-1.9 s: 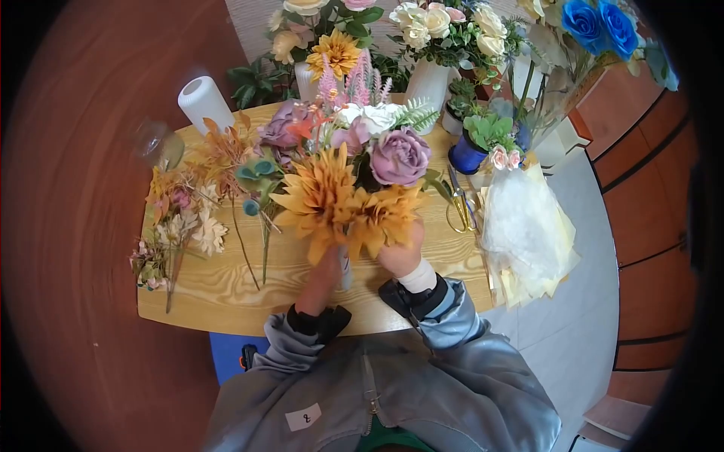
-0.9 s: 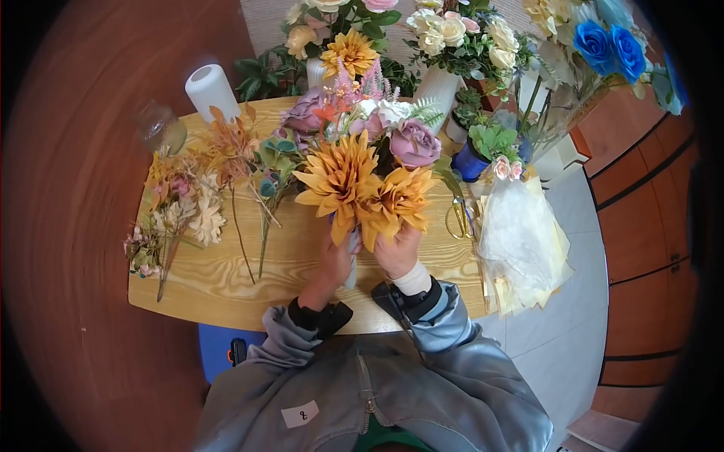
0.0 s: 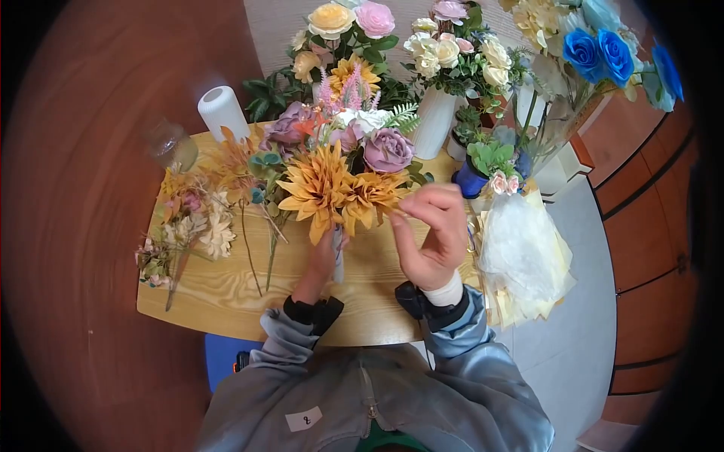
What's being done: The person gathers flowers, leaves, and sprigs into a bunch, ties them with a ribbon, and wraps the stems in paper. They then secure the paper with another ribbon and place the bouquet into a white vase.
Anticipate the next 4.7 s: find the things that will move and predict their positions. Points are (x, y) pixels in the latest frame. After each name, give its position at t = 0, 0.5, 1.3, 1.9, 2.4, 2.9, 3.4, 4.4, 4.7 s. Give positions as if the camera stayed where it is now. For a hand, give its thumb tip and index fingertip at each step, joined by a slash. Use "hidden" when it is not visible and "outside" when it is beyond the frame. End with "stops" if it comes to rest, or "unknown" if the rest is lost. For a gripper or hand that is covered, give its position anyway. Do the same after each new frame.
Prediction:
mixed flower bouquet with wrapped stems: (339, 165) (350, 170) (341, 163) (333, 154) (309, 149) (345, 185) (359, 204) (245, 162) (239, 165)
left hand: (328, 220)/(340, 223) (334, 228)/(337, 211) (329, 216)/(329, 199) (318, 209)/(325, 204) (287, 194)/(319, 198) (318, 230)/(318, 210) (311, 237)/(323, 220) (260, 212)/(265, 213) (246, 208)/(257, 215)
right hand: (390, 220)/(402, 193) (389, 217)/(380, 178) (380, 241)/(366, 173) (422, 180)/(432, 164) (382, 215)/(384, 207) (356, 243)/(345, 220) (366, 236)/(362, 202) (316, 240)/(308, 215) (313, 235)/(303, 214)

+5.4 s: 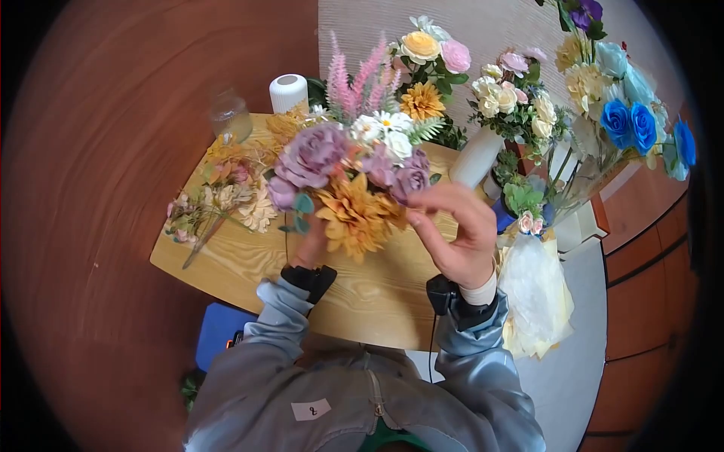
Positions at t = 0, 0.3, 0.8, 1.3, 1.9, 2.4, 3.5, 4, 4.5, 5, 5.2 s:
mixed flower bouquet with wrapped stems: (353, 175) (373, 197) (349, 176) (344, 168) (363, 190) (335, 186) (321, 188) stops
left hand: (339, 224)/(340, 212) (363, 211)/(364, 200) (345, 240)/(346, 230) (355, 222)/(361, 222) (368, 251)/(373, 250) (356, 232)/(362, 233) (339, 236)/(340, 233) (328, 250)/(319, 233) (262, 130)/(256, 117) (278, 105)/(258, 88) (285, 109)/(261, 88)
right hand: (408, 220)/(407, 201) (401, 206)/(399, 178) (451, 213)/(454, 201) (379, 244)/(379, 224) (370, 261)/(376, 252) (350, 249)/(356, 244) (334, 251)/(341, 251) (362, 253)/(368, 240) (323, 106)/(321, 88) (296, 94)/(310, 68) (298, 102)/(314, 79)

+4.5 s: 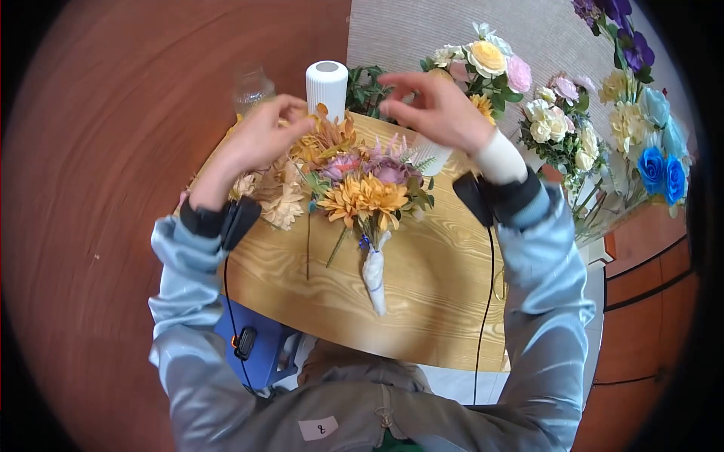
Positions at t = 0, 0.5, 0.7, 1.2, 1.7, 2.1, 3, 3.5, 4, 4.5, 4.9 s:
white ribbed vase: (327, 90) (327, 90) (327, 90) (327, 88) (327, 64) (350, 52) (493, 229) (457, 235) stops
left hand: (310, 124)/(300, 107) (317, 94)/(293, 71) (322, 98)/(296, 71) (329, 98)/(313, 69) (330, 74)/(310, 39) (357, 61)/(325, 12) (495, 250)/(489, 184) (468, 255)/(452, 196) (457, 259)/(450, 209) (374, 259)/(358, 260) (379, 254)/(375, 255)
right hand: (389, 109)/(385, 86) (340, 84)/(355, 57) (339, 93)/(356, 70) (337, 96)/(342, 77) (342, 72)/(348, 44) (370, 59)/(382, 19) (509, 257)/(531, 211) (472, 256)/(491, 217) (491, 263)/(511, 223) (391, 270)/(400, 255) (370, 246)/(373, 245)

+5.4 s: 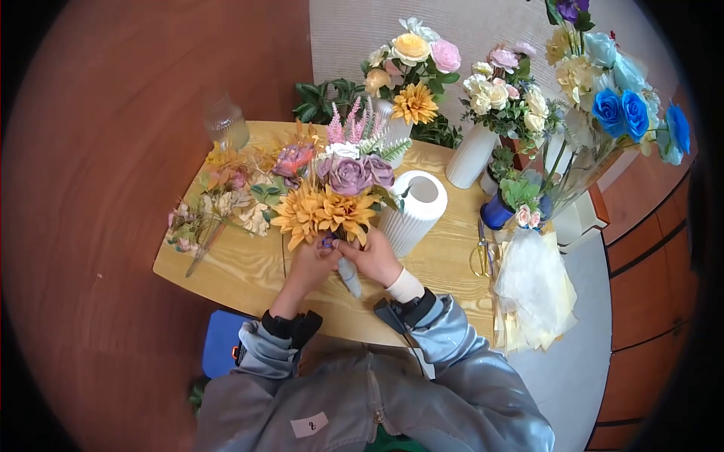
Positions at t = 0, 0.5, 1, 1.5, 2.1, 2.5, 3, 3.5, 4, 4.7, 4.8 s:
mixed flower bouquet with wrapped stems: (334, 194) (292, 188) (266, 174) (245, 163) (265, 147) (274, 135) (367, 61) (440, 64) (439, 117) (423, 157) (419, 155)
orange rose sprig: hidden (364, 196) (347, 187) (342, 191) (341, 185) stops
left hand: (339, 249)/(337, 238) (325, 245)/(325, 232) (288, 237)/(291, 227) (273, 227)/(274, 219) (302, 217)/(298, 201) (312, 211)/(315, 195) (403, 154)/(397, 133) (437, 136)/(425, 116) (430, 178)/(421, 161) (388, 215)/(390, 194) (386, 213)/(387, 192)
right hand: (336, 246)/(346, 236) (336, 227)/(338, 209) (320, 201)/(320, 188) (310, 209)/(317, 192) (313, 216)/(316, 190) (331, 214)/(335, 181) (407, 179)/(414, 145) (429, 152)/(431, 154) (436, 187)/(442, 162) (426, 205)/(431, 176) (424, 204)/(428, 178)

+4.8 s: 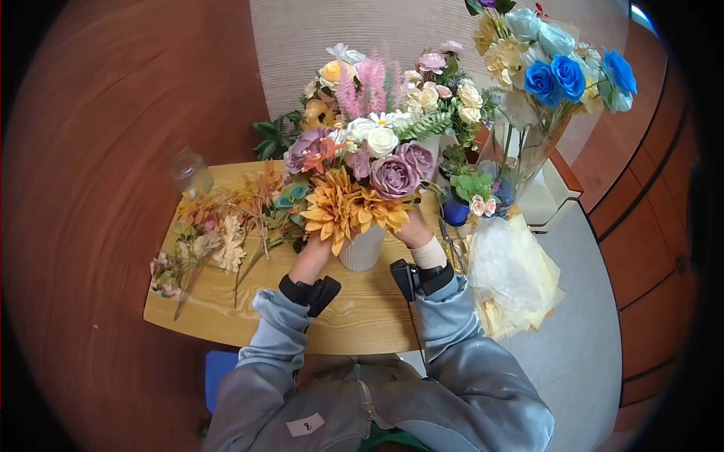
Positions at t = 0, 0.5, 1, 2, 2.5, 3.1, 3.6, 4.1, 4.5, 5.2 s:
mixed flower bouquet with wrapped stems: (360, 172) (368, 188) (367, 192) (378, 191) (380, 189) (370, 195) (371, 190) (372, 189) (373, 190) (382, 193)
left hand: (344, 231)/(342, 212) (348, 240)/(346, 221) (348, 239)/(347, 221) (365, 232)/(349, 202) (363, 229)/(353, 203) (354, 250)/(355, 226) (360, 239)/(365, 221) (360, 239)/(364, 220) (361, 247)/(360, 230) (354, 244)/(352, 228)
right hand: (366, 215)/(366, 190) (370, 227)/(369, 201) (371, 230)/(369, 205) (374, 231)/(371, 210) (380, 232)/(377, 209) (388, 227)/(379, 205) (385, 224)/(376, 203) (384, 230)/(380, 204) (379, 243)/(373, 217) (396, 231)/(392, 208)

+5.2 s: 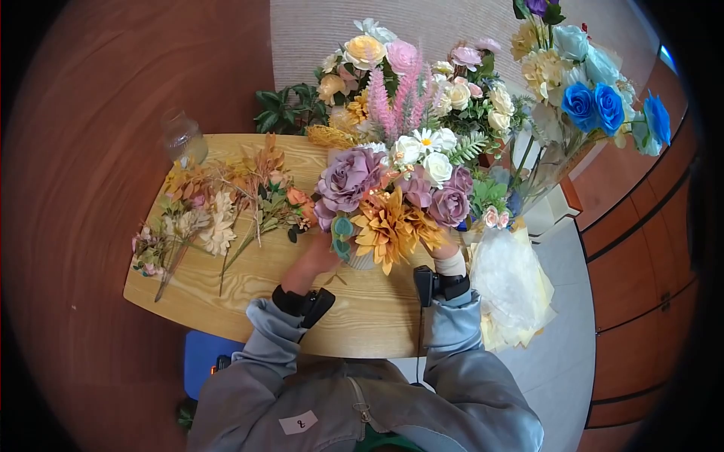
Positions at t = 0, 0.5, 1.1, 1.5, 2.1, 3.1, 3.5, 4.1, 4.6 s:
mixed flower bouquet with wrapped stems: (396, 190) (384, 187) (384, 191) (384, 187) (411, 182) (374, 170) (373, 184) (391, 190) (396, 201)
left hand: (358, 241)/(357, 223) (367, 239)/(367, 217) (368, 237)/(368, 220) (368, 235)/(367, 218) (376, 251)/(353, 205) (361, 218)/(364, 205) (362, 228)/(366, 211) (370, 238)/(364, 210) (368, 258)/(357, 225)
right hand: (406, 235)/(406, 210) (395, 223)/(397, 198) (392, 230)/(393, 205) (400, 227)/(398, 204) (391, 247)/(393, 216) (391, 199)/(389, 188) (388, 213)/(390, 196) (384, 241)/(388, 215) (387, 255)/(385, 229)

